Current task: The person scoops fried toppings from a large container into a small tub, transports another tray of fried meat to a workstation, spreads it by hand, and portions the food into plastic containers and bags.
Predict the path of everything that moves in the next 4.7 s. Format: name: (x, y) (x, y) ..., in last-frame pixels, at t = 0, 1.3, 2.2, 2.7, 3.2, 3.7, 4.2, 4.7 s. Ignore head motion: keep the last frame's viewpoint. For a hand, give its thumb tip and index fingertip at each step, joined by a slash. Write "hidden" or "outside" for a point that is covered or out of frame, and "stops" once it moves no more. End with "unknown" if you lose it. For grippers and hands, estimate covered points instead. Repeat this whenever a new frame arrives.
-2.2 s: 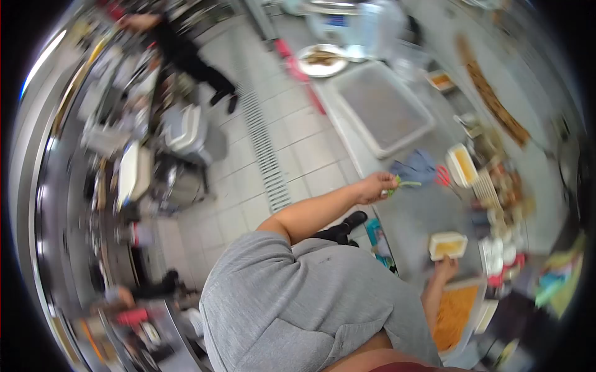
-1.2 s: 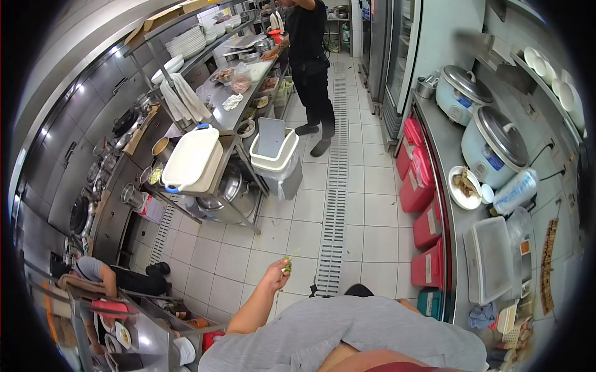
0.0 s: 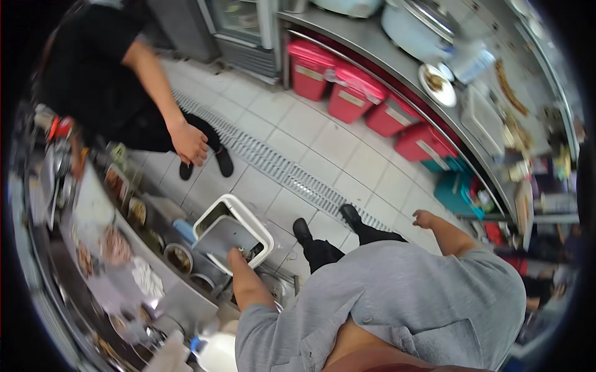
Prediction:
large translucent plastic lid: (484, 119) (484, 119) (484, 119) (484, 119) (484, 119) (464, 119) (475, 124) (496, 122)
left hand: (235, 244)/(238, 246) (518, 222)/(512, 233) (486, 161)/(481, 168) (529, 167)/(525, 176) (516, 156)/(515, 155) (476, 103)/(468, 85) (478, 102)/(469, 86) (508, 89)/(504, 81)
right hand: (413, 225)/(413, 216) (456, 227)/(456, 228) (520, 178)/(517, 178) (514, 196)/(518, 192) (509, 215)/(507, 219) (508, 139)/(505, 137) (501, 128)/(501, 124) (510, 130)/(511, 129)

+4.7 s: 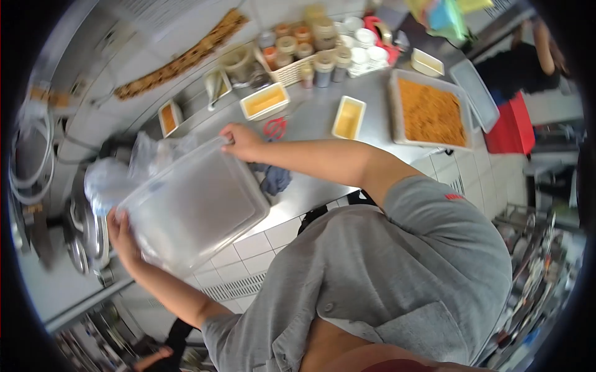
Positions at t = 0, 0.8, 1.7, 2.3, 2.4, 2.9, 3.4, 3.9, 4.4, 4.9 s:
large translucent plastic lid: (193, 207) (429, 110) (428, 114) (427, 118) (425, 118) (415, 117) (428, 115) stops
large plastic tray of brown fried pieces: (207, 206) (207, 206) (207, 206) (207, 206) (207, 206) (207, 206) (207, 206) (207, 206) (218, 202) (222, 203)
left hand: (123, 214)/(116, 209) (408, 100)/(392, 83) (410, 136)/(400, 132) (406, 92)/(389, 88) (405, 75)/(393, 77) (393, 76)/(383, 79) (192, 212)/(196, 209) (167, 253)/(172, 248) (180, 236)/(181, 236) (202, 227)/(195, 220)
right hand: (225, 148)/(229, 132) (478, 131)/(477, 125) (472, 142)/(470, 144) (473, 104)/(471, 110) (467, 85)/(462, 93) (451, 86)/(451, 80) (400, 108)/(402, 99) (279, 178)/(279, 172) (258, 204)/(261, 195) (265, 208)/(270, 200)

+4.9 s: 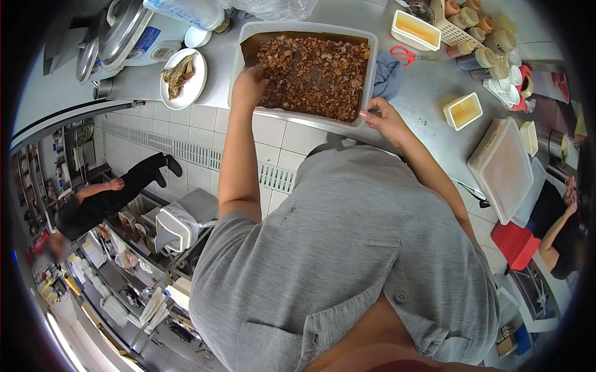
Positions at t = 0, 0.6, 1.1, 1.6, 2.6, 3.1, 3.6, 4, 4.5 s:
left hand: (266, 82)/(262, 70) (307, 96)/(307, 70) (285, 62)/(285, 44) (324, 68)/(336, 58) (285, 68)/(295, 47) (295, 75)/(290, 56) (284, 92)/(292, 83) (274, 84)/(276, 70) (288, 141)/(263, 130)
right hand: (359, 113)/(365, 110) (360, 113)/(366, 111) (360, 114)/(367, 111) (360, 114)/(367, 110) (362, 115)/(368, 112) (361, 114)/(367, 111) (361, 115)/(368, 112) (361, 115)/(367, 110) (362, 102)/(361, 91)

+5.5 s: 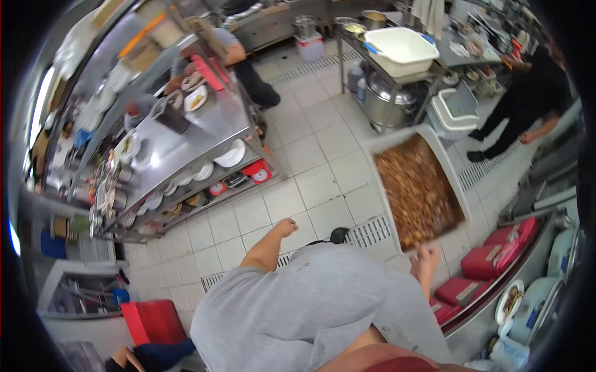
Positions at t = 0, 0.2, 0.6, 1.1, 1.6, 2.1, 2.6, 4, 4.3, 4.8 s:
large plastic tray of brown fried pieces: (416, 189) (371, 135) (346, 88) (324, 42) (310, 29) (288, 25) (270, 29) (270, 22) stops
left hand: (299, 228)/(295, 224) (281, 199)/(279, 198) (285, 217)/(281, 219) (286, 100)/(276, 100) (242, 47)/(238, 49) (269, 77)/(264, 81) (278, 135)/(279, 137) (277, 120)/(275, 123) stops
right hand: (418, 244)/(425, 248) (390, 181)/(395, 175) (376, 116)/(378, 110) (363, 58)/(361, 53) (339, 36)/(339, 34) (318, 26)/(317, 24) (307, 26)/(304, 25) (304, 17)/(299, 17) stops

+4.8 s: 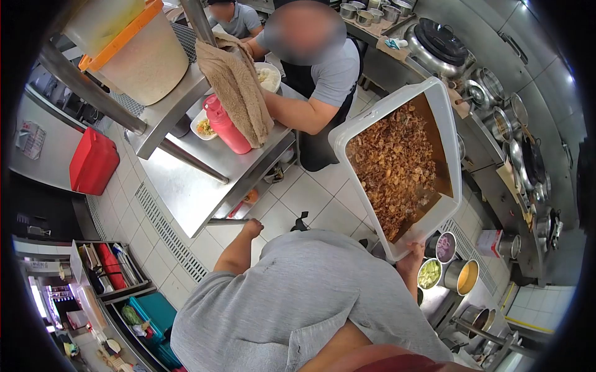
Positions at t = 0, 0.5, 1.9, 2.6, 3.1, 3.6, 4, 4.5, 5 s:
large plastic tray of brown fried pieces: (395, 167) (397, 168) (393, 168) (349, 193) (353, 194) (357, 196) stops
right hand: (410, 245)/(414, 229) (410, 245)/(415, 228) (412, 243)/(416, 226) (377, 222)/(378, 218) (375, 225)/(378, 222) stops

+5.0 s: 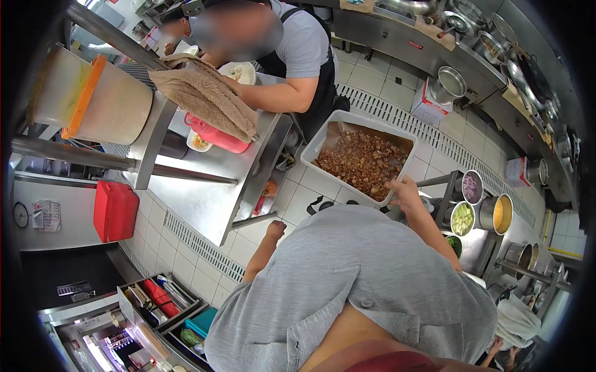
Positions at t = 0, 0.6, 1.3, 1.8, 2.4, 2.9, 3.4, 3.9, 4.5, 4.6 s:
large plastic tray of brown fried pieces: (359, 158) (354, 154) (349, 152) (339, 158) (338, 158) (335, 154) (338, 157) stops
left hand: (286, 231)/(284, 228) (274, 199)/(273, 202) (281, 159)/(277, 158) (306, 159)/(302, 147) (311, 164)/(305, 150) (316, 152)/(312, 139) (387, 144)/(390, 125) (386, 179)/(391, 160) (336, 141)/(342, 136) (340, 135)/(343, 128)
right hand: (389, 183)/(391, 180) (401, 187)/(402, 180) (408, 187)/(406, 173) (407, 189)/(403, 176) (407, 189)/(402, 177) (410, 185)/(401, 170) (406, 186)/(397, 170) (402, 188)/(395, 174) (405, 188)/(401, 177) (405, 187)/(400, 177)

